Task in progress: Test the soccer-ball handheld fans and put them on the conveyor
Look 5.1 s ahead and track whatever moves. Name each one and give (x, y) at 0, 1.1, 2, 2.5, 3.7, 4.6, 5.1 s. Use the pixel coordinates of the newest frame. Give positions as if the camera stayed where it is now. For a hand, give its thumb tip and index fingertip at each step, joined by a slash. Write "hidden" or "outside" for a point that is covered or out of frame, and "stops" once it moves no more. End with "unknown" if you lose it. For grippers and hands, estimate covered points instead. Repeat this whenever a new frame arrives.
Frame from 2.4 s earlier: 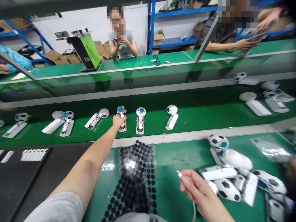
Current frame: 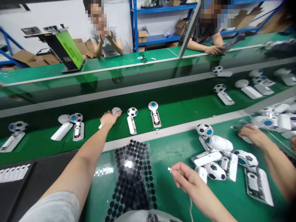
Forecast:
white USB charging cable: (171, 170) (165, 221) (176, 181) (174, 170) (162, 217) (172, 196) (170, 178)
white ball-head handheld fan: (111, 115) (155, 220) (115, 138) (176, 113) stops
soccer-ball handheld fan: (78, 126) (78, 126) (78, 126) (103, 116) outside (115, 155) (155, 120)
white ball-head handheld fan: (62, 127) (62, 127) (62, 127) (62, 127) (62, 127) (62, 127) (115, 111)
left hand: (121, 111)/(113, 114) (167, 195)/(162, 179) (121, 129)/(120, 128) (113, 114)/(104, 114) (163, 196)/(157, 177) (129, 147)/(126, 141) (125, 111)/(122, 113)
right hand: (171, 169)/(173, 177) outside (181, 180)/(183, 185) (175, 166)/(177, 177) (164, 219)/outside (168, 196)/(173, 201) (170, 176)/(174, 184)

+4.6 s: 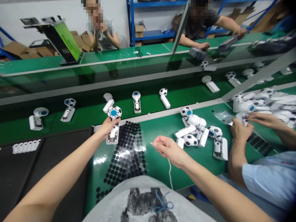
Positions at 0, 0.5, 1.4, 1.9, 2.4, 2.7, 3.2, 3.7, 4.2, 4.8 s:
white USB charging cable: (153, 144) (153, 136) (148, 135) (146, 149) (145, 153) (141, 150) (138, 147) (148, 135) (151, 131) (137, 144)
soccer-ball handheld fan: (113, 123) (145, 99) stops
white ball-head handheld fan: (108, 102) (112, 96) (122, 113) (140, 146) (137, 147) (134, 147) (126, 135) (117, 104) (143, 100) (143, 100)
soccer-ball handheld fan: (68, 110) (68, 110) (68, 110) (68, 110) (68, 110) (68, 110) (68, 110) (68, 110) (84, 117) (125, 138)
left hand: (124, 119)/(122, 117) (121, 97)/(119, 99) (130, 108)/(127, 108) (149, 132)/(145, 129) unknown
right hand: (150, 143)/(154, 147) (153, 133)/(156, 141) (150, 135)/(150, 140) (146, 150)/(148, 154) (145, 154)/(147, 159) (141, 151)/(146, 158) (140, 146)/(145, 152) (146, 133)/(151, 141) (151, 129)/(152, 136) (138, 145)/(138, 149)

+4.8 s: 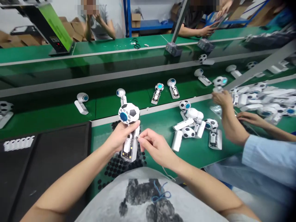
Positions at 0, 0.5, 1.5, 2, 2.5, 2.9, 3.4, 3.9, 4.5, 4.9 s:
white USB charging cable: (139, 138) (142, 146) (158, 129) (150, 129) (133, 141) (137, 147) (137, 147) (137, 145) (136, 139) (135, 138)
soccer-ball handheld fan: (130, 131) (137, 149) (136, 91) stops
white ball-head handheld fan: (82, 103) (82, 103) (97, 99) (97, 101) (120, 139) (126, 152) (128, 150) (129, 142) (125, 127) (100, 97)
left hand: (140, 122)/(136, 128) (146, 134)/(143, 129) (103, 94)/(99, 94) (102, 98)/(101, 98) (133, 125)/(127, 128) (141, 133)/(133, 133) (140, 134)/(134, 132) (140, 134)/(137, 129) (131, 123)/(128, 121) (104, 94)/(97, 93)
right hand: (140, 139)/(140, 142) (142, 148)/(143, 152) (158, 127)/(160, 135) (151, 128)/(151, 132) (134, 142)/(134, 146) (137, 150)/(138, 154) (138, 150)/(139, 154) (137, 148)/(139, 152) (140, 139)/(142, 142) (135, 139)/(133, 139)

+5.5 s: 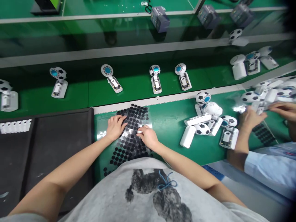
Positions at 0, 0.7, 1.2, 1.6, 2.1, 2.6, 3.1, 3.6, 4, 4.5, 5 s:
white USB charging cable: (140, 131) (160, 124) (193, 131) (261, 168) hidden hidden hidden hidden outside hidden hidden
soccer-ball handheld fan: (59, 82) (59, 82) (68, 80) (157, 187) hidden hidden hidden hidden hidden hidden hidden
round black sticker: hidden (149, 126) (187, 133) (268, 194) hidden hidden hidden hidden hidden hidden hidden
left hand: (127, 123)/(125, 117) (81, 83)/(70, 80) (85, 82)/(82, 82) (157, 172)/(152, 157) (181, 196)/(181, 169) unknown
right hand: (138, 134)/(137, 132) (152, 126)/(153, 128) (189, 134)/(190, 136) (243, 169)/(233, 166) unknown

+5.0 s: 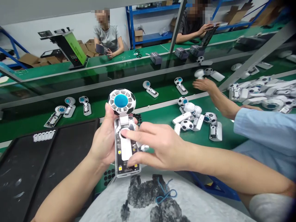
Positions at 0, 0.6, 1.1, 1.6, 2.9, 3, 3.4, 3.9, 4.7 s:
white USB charging cable: (144, 148) (140, 122) (139, 125) (141, 125) (163, 112) (164, 111) (157, 111) (147, 118) (153, 122)
soccer-ball handheld fan: (124, 133) (129, 116) (131, 113) (136, 116) (142, 83) stops
soccer-ball handheld fan: (86, 105) (86, 105) (86, 105) (86, 105) (86, 105) (116, 73) (130, 67) (139, 107) (147, 107)
round black sticker: (123, 133) (128, 120) (131, 118) (136, 119) (142, 82) stops
left hand: (108, 103)/(135, 116) (118, 98)/(135, 112) (129, 105)/(136, 115) (140, 110)/(139, 119) (116, 94)/(105, 94) (115, 98)/(107, 98) (127, 90)/(129, 96) (146, 105)/(143, 110) (146, 111)/(143, 110)
right hand: (132, 152)/(125, 132) (142, 121)/(141, 124) (140, 125)/(141, 128) (141, 127)/(143, 129) unknown

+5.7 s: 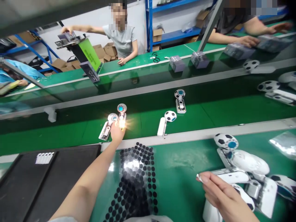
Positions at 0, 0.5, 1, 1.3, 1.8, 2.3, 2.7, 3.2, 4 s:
white USB charging cable: (199, 178) (202, 183) (203, 183) (204, 183) (174, 204) outside outside (215, 218) (213, 212)
white ball-head handheld fan: (122, 116) (126, 114) (132, 115) (137, 115) (158, 193) outside outside (161, 123) (173, 124)
white ball-head handheld fan: (108, 126) (108, 126) (108, 126) (108, 126) (108, 126) (108, 126) (108, 126) (108, 126) (148, 143)
right hand: (203, 176)/(200, 184) (205, 180)/(202, 187) (206, 180)/(204, 192) (207, 183)/(204, 193) (180, 207)/(177, 214) outside outside (220, 215)/outside (217, 212)/(212, 218)

